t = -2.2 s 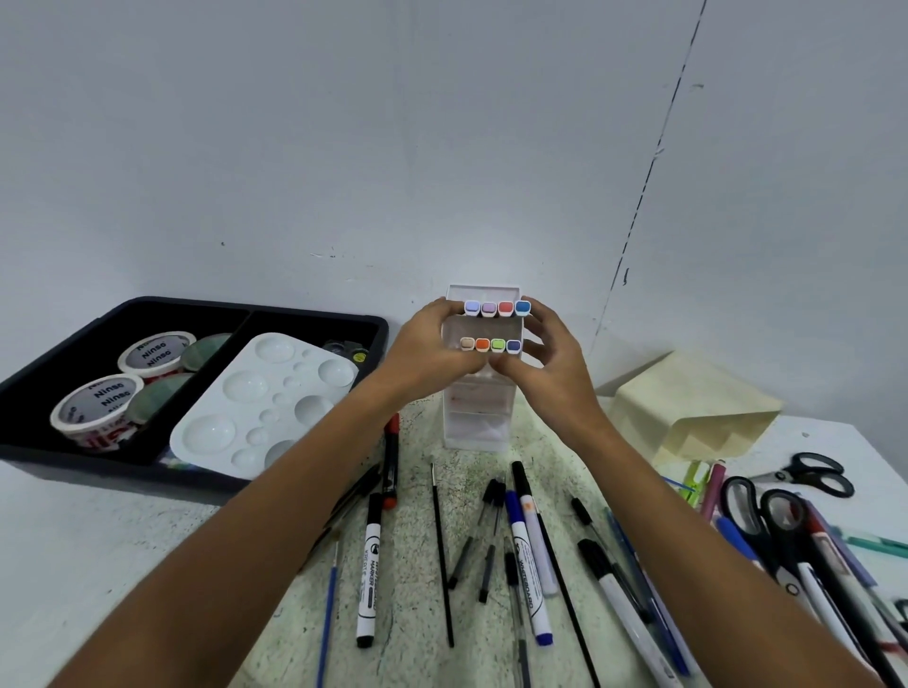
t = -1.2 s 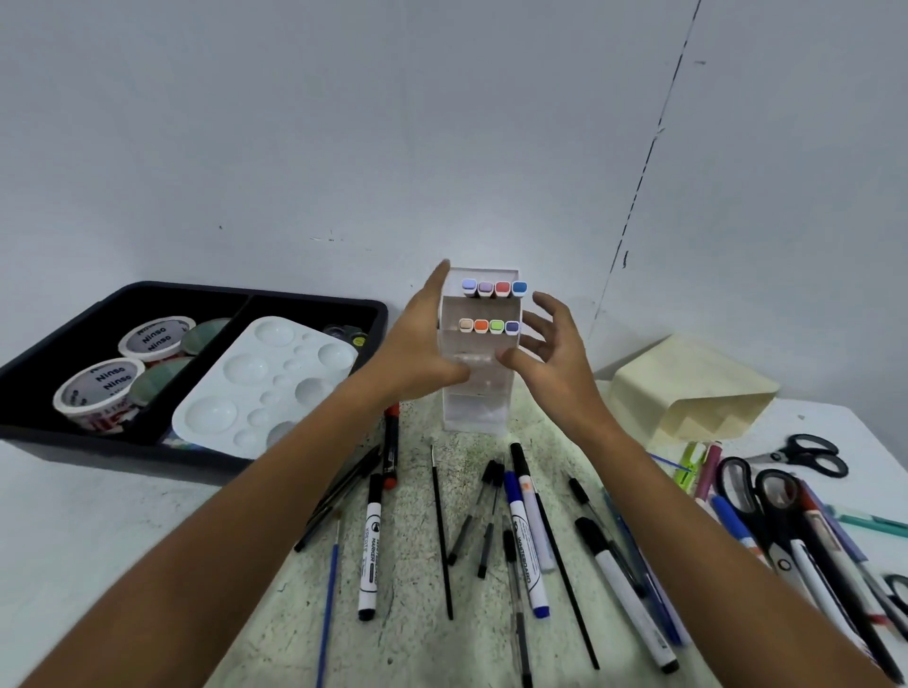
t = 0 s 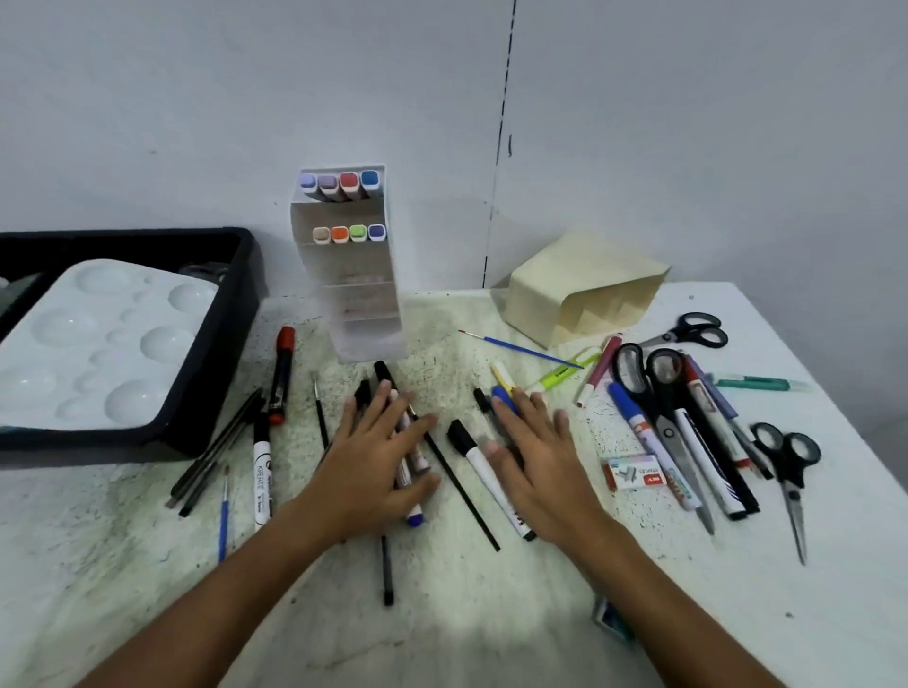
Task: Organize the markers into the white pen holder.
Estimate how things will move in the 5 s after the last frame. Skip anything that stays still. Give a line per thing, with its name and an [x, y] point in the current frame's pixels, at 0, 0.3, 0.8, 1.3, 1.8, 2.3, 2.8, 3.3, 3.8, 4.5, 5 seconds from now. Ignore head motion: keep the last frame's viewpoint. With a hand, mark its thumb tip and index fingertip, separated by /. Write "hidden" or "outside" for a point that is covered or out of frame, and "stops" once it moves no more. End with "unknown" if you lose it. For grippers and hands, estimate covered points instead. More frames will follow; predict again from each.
yellow highlighter: [504, 379] [504, 379] [504, 379] [539, 396] [364, 271] [345, 271] [356, 275] [363, 275] stops
lime green highlighter: [562, 372] [562, 372] [564, 374] [602, 345] [434, 242] [380, 269] [379, 275] stops
pink highlighter: [599, 369] [599, 369] [599, 369] [599, 369] [599, 369] [599, 369] [599, 369] [599, 369] [599, 369] [601, 364] [543, 414]
left hand: [436, 469]/[433, 412] [509, 432]/[497, 385] [537, 403]/[497, 363] [513, 377]/[506, 344] [370, 288]/[360, 254] [361, 290]/[358, 265] [362, 285]/[359, 262] [368, 273]/[342, 258] [363, 330]/[324, 324] [520, 457]/[500, 377] [514, 464]/[493, 379]
right hand: [489, 438]/[491, 391] [598, 407]/[579, 389] [590, 362]/[582, 344] [606, 342]/[603, 325] [458, 246]/[459, 228] [386, 283]/[376, 262] [384, 284]/[378, 265] [390, 276]/[384, 258] [405, 307]/[407, 293] [575, 407]/[573, 405] [545, 430]/[532, 406]

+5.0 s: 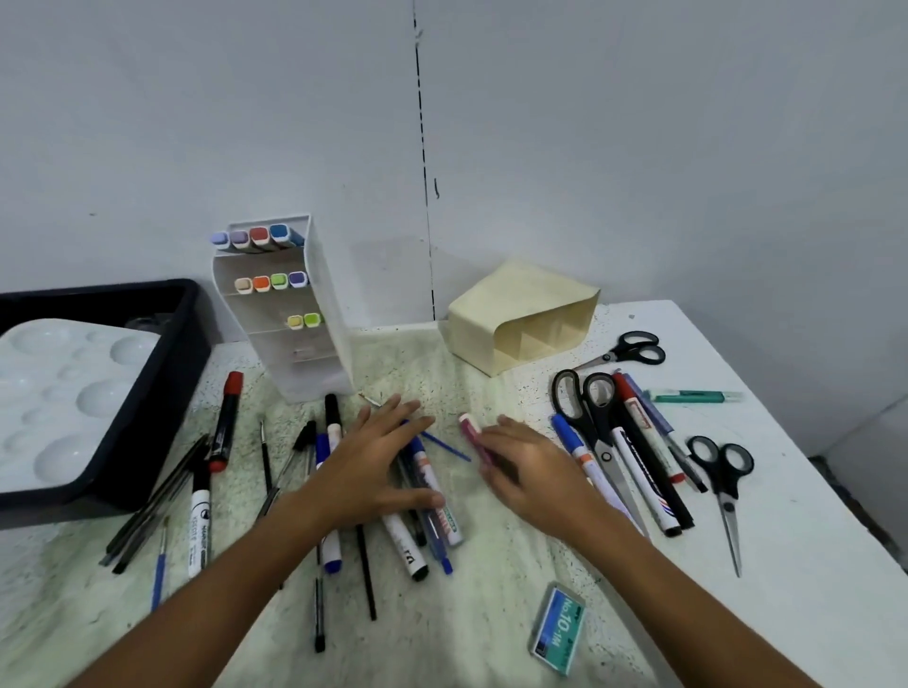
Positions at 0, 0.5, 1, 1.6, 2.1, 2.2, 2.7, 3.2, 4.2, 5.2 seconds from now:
pink highlighter: [478, 443] [508, 464] [512, 468] [518, 444] [494, 438] [477, 432] [317, 449] [191, 372] [250, 329] [262, 328]
purple highlighter: [654, 411] [654, 411] [652, 402] [642, 383] [632, 365] [584, 367] [362, 417] [260, 347] [267, 326] [272, 325]
left hand: [445, 495]/[433, 410] [490, 449]/[484, 415] [483, 448]/[494, 419] [502, 415]/[501, 391] [487, 404]/[489, 384] [469, 398]/[471, 380] [315, 404]/[320, 387] [206, 355]/[197, 321] [255, 342]/[239, 307] [259, 328]/[269, 311]
right hand: [482, 458]/[471, 435] [667, 414]/[656, 398] [677, 416]/[670, 424] [621, 375]/[628, 385] [594, 338]/[600, 329] [551, 350]/[557, 339] [347, 382]/[350, 365] [279, 337]/[269, 328] [266, 332]/[269, 314] [262, 315]/[293, 288]

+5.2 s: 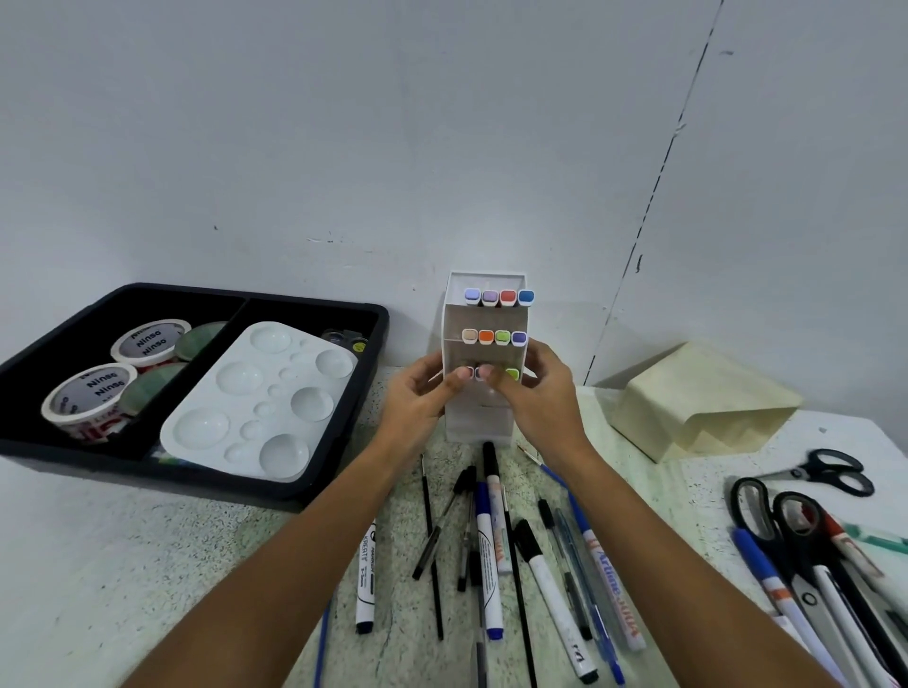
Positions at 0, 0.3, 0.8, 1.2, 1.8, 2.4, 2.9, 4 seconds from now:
teal highlighter: [877, 539] [877, 539] [877, 539] [877, 539] [833, 529] [761, 466] [544, 478] [437, 351]
left hand: [465, 372]/[464, 354] [478, 374]/[466, 358] [538, 513]/[529, 475] [574, 564]/[557, 495] [667, 596]/[639, 506] [666, 602]/[636, 508] [550, 488]/[539, 435] [428, 358]/[416, 325]
right hand: [478, 363]/[495, 338] [499, 374]/[505, 344] [547, 471]/[551, 430] [593, 529]/[585, 484] [868, 535]/[849, 510] [766, 462]/[791, 457] [547, 457]/[571, 457] [507, 361]/[507, 308]

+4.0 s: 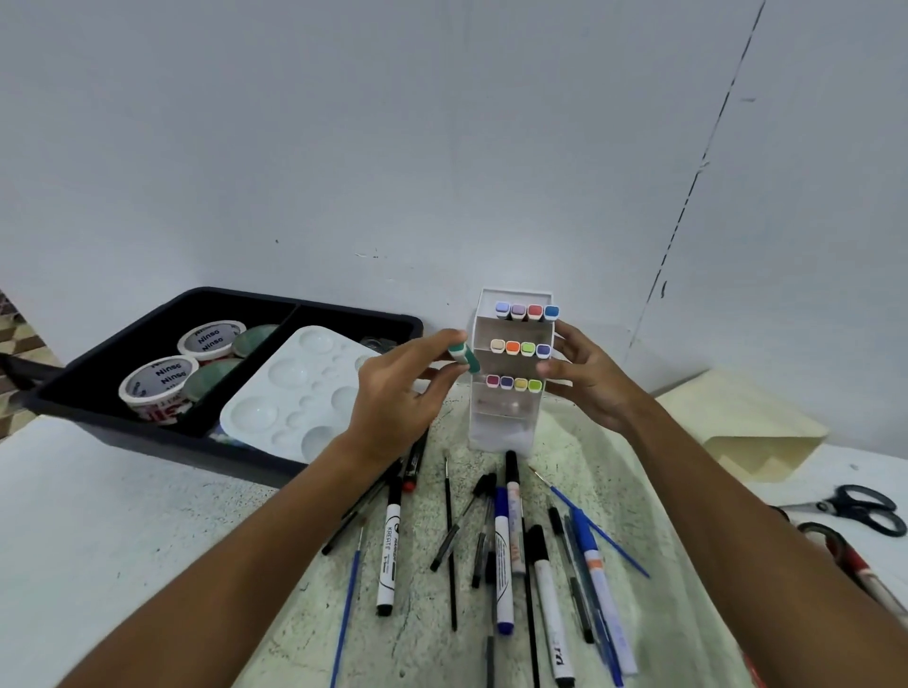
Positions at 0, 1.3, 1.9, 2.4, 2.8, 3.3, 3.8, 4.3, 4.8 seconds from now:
teal highlighter: [467, 357] [477, 377] stops
teal and blue staple box: outside outside outside outside outside outside outside [499, 474] [490, 425]
red and white staple box: [786, 666] [786, 666] [786, 666] [786, 666] [786, 666] [777, 658] [723, 606] [534, 466] [512, 421]
white marker with blue cap and orange band: [811, 633] [811, 633] [811, 633] [811, 633] [811, 633] [811, 633] [766, 577] [718, 606] [667, 637]
left hand: [459, 362]/[451, 331] [476, 378]/[482, 359] [484, 442]/[465, 409] [495, 561]/[483, 498] [474, 582]/[463, 515] outside outside/[710, 649] [501, 503]/[498, 456] [490, 449]/[488, 423]
right hand: [531, 371]/[534, 324] [531, 373]/[532, 327] [515, 439]/[555, 386] [503, 532]/[512, 487] [522, 588]/[531, 535] [755, 657]/[725, 605] [722, 626]/[712, 583] [543, 483]/[537, 450] [510, 439]/[510, 423]

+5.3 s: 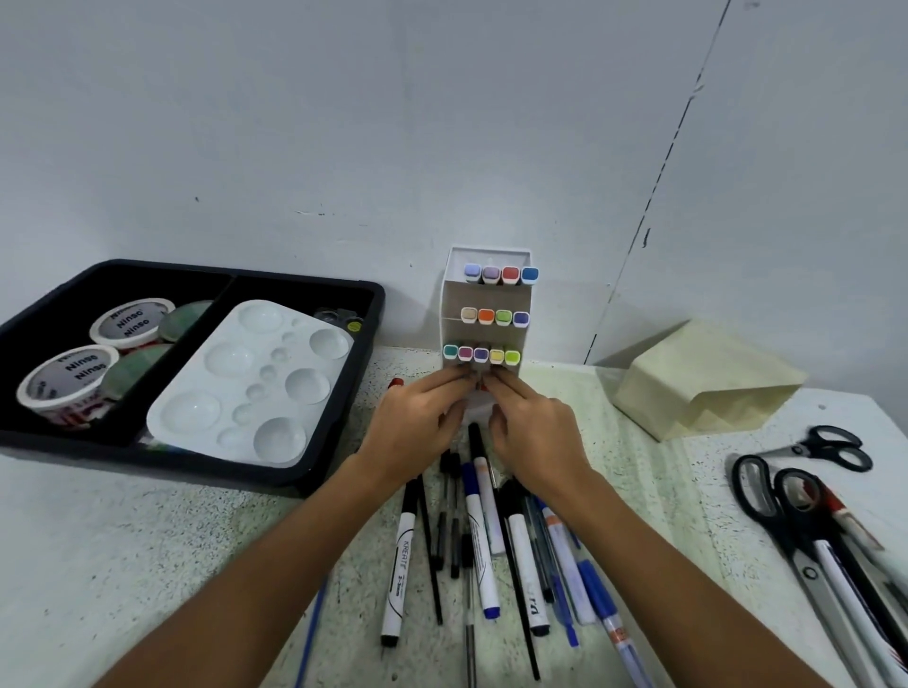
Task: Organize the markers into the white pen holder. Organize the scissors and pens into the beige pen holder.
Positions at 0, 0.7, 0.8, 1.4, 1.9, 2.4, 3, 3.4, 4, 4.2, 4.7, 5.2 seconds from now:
red and white staple box: [491, 386] [489, 378] [489, 378] [483, 377] stops
beige pen holder: [705, 380] [705, 380] [705, 380] [705, 380] [705, 380] [705, 380] [705, 380] [733, 381] [648, 376] [636, 378] [628, 378] [625, 373]
left hand: [464, 396]/[476, 380] [462, 392]/[458, 351] [459, 387]/[457, 352] [425, 360]/[456, 347] [425, 371]/[452, 350] [431, 391]/[443, 372] [646, 458]/[628, 412] [732, 393]/[707, 345] [627, 360]/[613, 342] [619, 368]/[603, 339] [636, 429]/[592, 337] [565, 548]/[534, 479]
right hand: [500, 404]/[482, 372] [455, 438]/[474, 375] [451, 441]/[472, 385] [470, 426]/[468, 368] [486, 417]/[495, 368] [478, 423]/[504, 368] [673, 500]/[675, 448] [772, 460]/[796, 415] [641, 421]/[713, 341] [636, 424]/[692, 339] [628, 447]/[673, 345] [569, 625]/[555, 534]

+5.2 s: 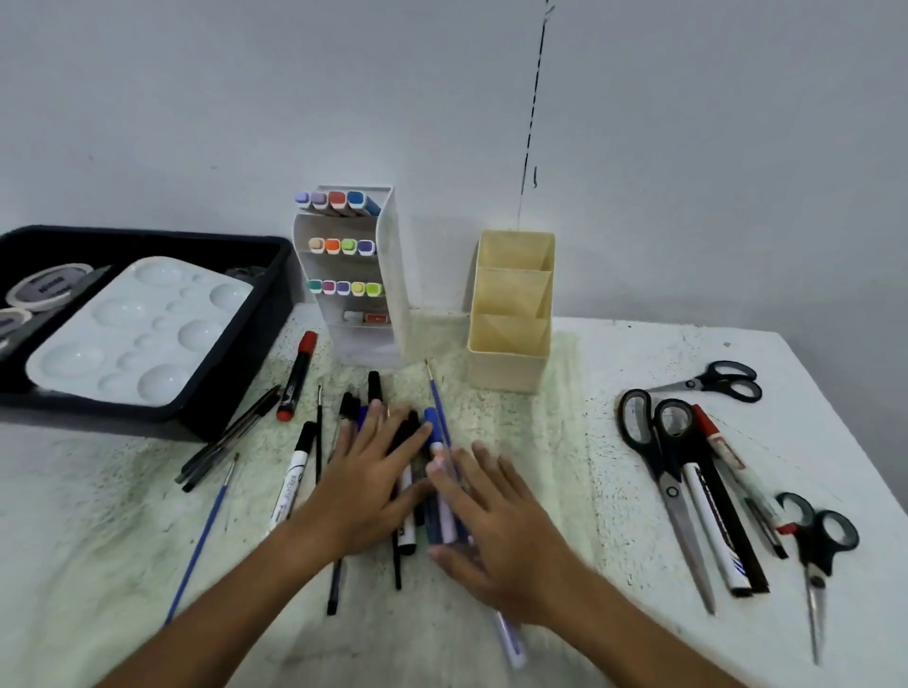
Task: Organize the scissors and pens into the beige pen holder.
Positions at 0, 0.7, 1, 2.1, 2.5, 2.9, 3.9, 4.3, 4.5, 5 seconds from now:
large black-handled scissors: [665, 475] [665, 475] [665, 475] [665, 475] [626, 459] [614, 500] [554, 509] [548, 507] [539, 493] [537, 500]
white Artline marker with blue cap: [441, 475] [455, 423] [448, 399] [434, 414] stops
black marker with red cap: [297, 376] [297, 376] [285, 406] [333, 416] [354, 417] [347, 436] stops
white whiteboard marker with black cap: [289, 482] [282, 548] [293, 546] [286, 593] [306, 608] [333, 631] stops
white marker with dark blue cap: [371, 485] [371, 485] [371, 485] [339, 530] [366, 549] [406, 585] stops
white marker with red cap: [742, 468] [742, 468] [742, 468] [742, 468] [671, 471] [597, 475] [499, 515] stops
black and white striped marker: [712, 518] [712, 518] [712, 518] [712, 518] [692, 525] [667, 535] [555, 571] stops
blue paintbrush: [201, 542] [155, 525] hidden hidden hidden [301, 593] [301, 593] [301, 593] [301, 593] hidden
black ballpoint pens: [227, 438] [227, 438] [222, 437] hidden hidden [320, 446] stops
left hand: [434, 475]/[426, 417] [336, 458]/[323, 401] [300, 500]/[295, 437] [361, 491]/[353, 411] [421, 514]/[396, 421] [551, 519]/[527, 430] [528, 516]/[521, 408] [530, 520]/[526, 444] [511, 521]/[515, 474] [479, 490]/[486, 455]
right hand: [430, 542]/[433, 465] [351, 472]/[368, 412] [419, 466]/[429, 428] [511, 450]/[529, 421] [619, 459]/[655, 424] [643, 444]/[660, 405] [658, 416]/[656, 394] [530, 469]/[535, 425] [516, 460]/[530, 433] [499, 449]/[534, 419]

